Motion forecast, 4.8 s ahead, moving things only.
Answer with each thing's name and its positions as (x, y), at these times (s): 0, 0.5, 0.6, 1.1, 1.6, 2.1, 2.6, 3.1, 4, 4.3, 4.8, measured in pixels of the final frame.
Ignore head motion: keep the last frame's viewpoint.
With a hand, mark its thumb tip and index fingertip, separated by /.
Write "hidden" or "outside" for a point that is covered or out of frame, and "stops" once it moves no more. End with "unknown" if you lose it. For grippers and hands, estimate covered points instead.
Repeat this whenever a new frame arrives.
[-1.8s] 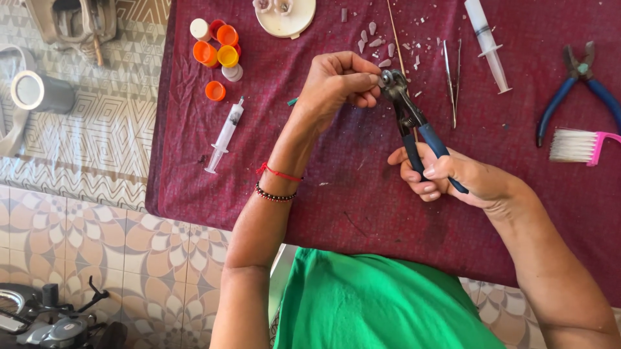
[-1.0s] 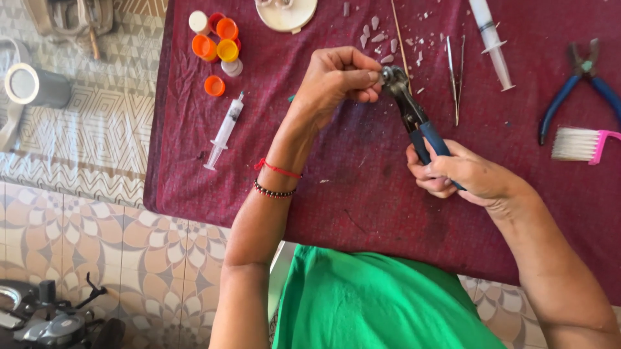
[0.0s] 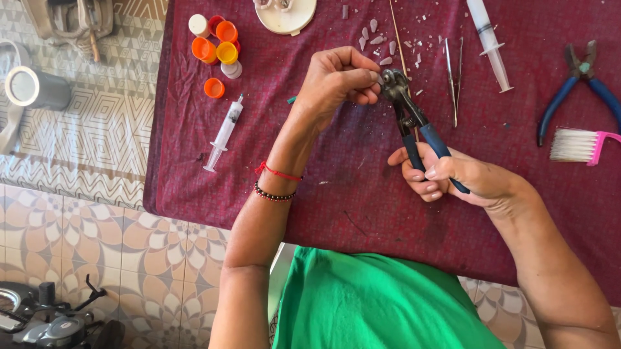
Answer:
blue-handled wheeled glass nippers: (411, 118) (411, 120) (410, 116) (431, 99) (431, 98) (430, 98) (430, 98) (429, 99) (421, 108) (414, 112) (462, 81)
small pale purple glass petal: (380, 80) (379, 81) (379, 79) (372, 59) (378, 56) (380, 60) (381, 53) (378, 57) (379, 62) (379, 69) (380, 72)
left hand: (376, 78)/(377, 73) (372, 79)/(375, 75) (372, 78)/(374, 74) (367, 55)/(364, 53) (364, 56)/(367, 28) (380, 63)/(381, 52) (379, 62)/(374, 29) (374, 59)/(381, 50) (373, 62)/(378, 57) (375, 72)/(370, 66) (330, 32)/(324, 30)
right hand: (428, 176)/(392, 165) (429, 177)/(409, 170) (428, 170)/(412, 166) (444, 156)/(420, 148) (442, 156)/(420, 148) (442, 159)/(418, 148) (443, 159)/(418, 149) (442, 160)/(418, 150) (437, 168)/(411, 159) (436, 173)/(408, 164) (459, 146)/(433, 128)

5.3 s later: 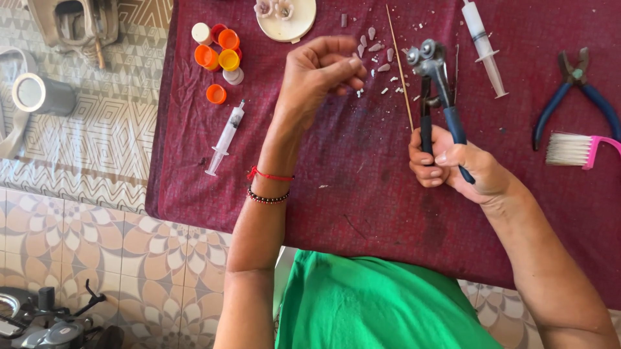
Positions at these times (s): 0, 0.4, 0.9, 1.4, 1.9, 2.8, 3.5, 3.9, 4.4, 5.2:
blue-handled wheeled glass nippers: (437, 99) (411, 119) (410, 121) (410, 121) (408, 121) (424, 108) (457, 89) (443, 98) (449, 81) (454, 61)
small pale purple glass petal: (377, 81) (378, 83) (380, 85) (378, 84) (376, 84) (372, 75) hidden hidden (347, 90) (347, 90)
left hand: (359, 62)/(355, 49) (377, 78)/(374, 78) (378, 81)/(375, 80) (378, 81)/(374, 80) (377, 80)/(372, 80) (371, 71)/(362, 68) (361, 62)/(361, 60) (367, 60)/(370, 45) outside outside
right hand: (440, 161)/(417, 147) (429, 180)/(399, 169) (427, 181)/(392, 168) (428, 182)/(391, 167) (425, 178)/(396, 168) (441, 167)/(409, 157) (454, 153)/(429, 135) (442, 163)/(417, 141) (444, 155)/(406, 126) (445, 132)/(417, 108)

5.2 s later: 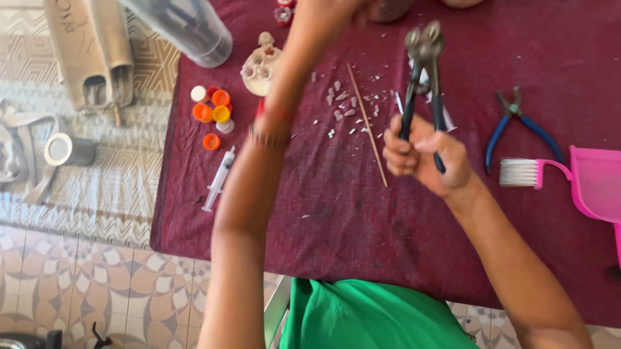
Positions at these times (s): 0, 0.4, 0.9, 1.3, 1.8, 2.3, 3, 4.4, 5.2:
blue-handled wheeled glass nippers: (423, 89) (398, 135) (401, 136) (397, 133) (394, 133) (391, 133) (411, 115) (391, 137) (391, 139)
translucent purple glass piece: hidden (371, 89) (371, 90) (369, 91) (366, 95) (362, 96) (364, 90) (361, 99) (359, 104)
left hand: (366, 26)/(363, 23) (369, 98)/(366, 82) (370, 97)/(367, 81) (371, 98)/(367, 85) (368, 99)/(365, 83) (364, 102)/(362, 87) (357, 90)/(355, 77) (356, 99)/(359, 93) (356, 105)/(358, 100)
right hand: (419, 149)/(394, 129) (402, 184)/(379, 171) (406, 188)/(383, 167) (404, 189)/(379, 161) (406, 184)/(393, 175) (404, 181)/(391, 172) (426, 169)/(395, 156) (408, 194)/(378, 174) (411, 198)/(388, 180)

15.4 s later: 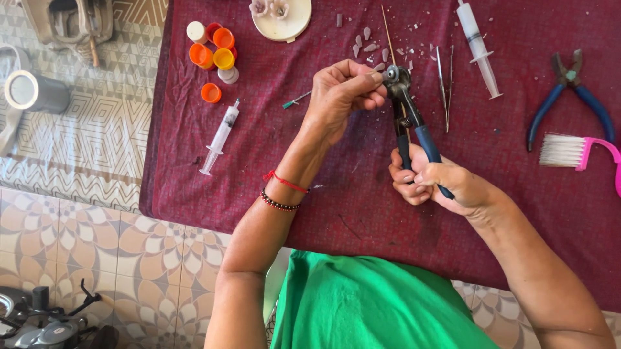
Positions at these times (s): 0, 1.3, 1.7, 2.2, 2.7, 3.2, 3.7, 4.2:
blue-handled wheeled glass nippers: (408, 120) (410, 121) (410, 120) (414, 116) (424, 105) (424, 106) (423, 107) (420, 109)
translucent purple glass piece: (383, 75) (381, 76) (381, 77) (381, 75) (379, 66) (375, 62) (369, 68) (372, 71)
left hand: (380, 76)/(372, 80) (377, 74)/(372, 76) (379, 74)/(373, 76) (377, 75)/(370, 76) (374, 69)/(386, 52) (377, 66)/(373, 56) (369, 70)/(360, 69) (370, 73)/(377, 63)
right hand: (419, 183)/(396, 165) (427, 184)/(388, 166) (427, 184)/(388, 168) (429, 174)/(400, 162) (436, 167)/(407, 151) (436, 168)/(407, 152) (434, 168)/(406, 152) (430, 173)/(405, 154)

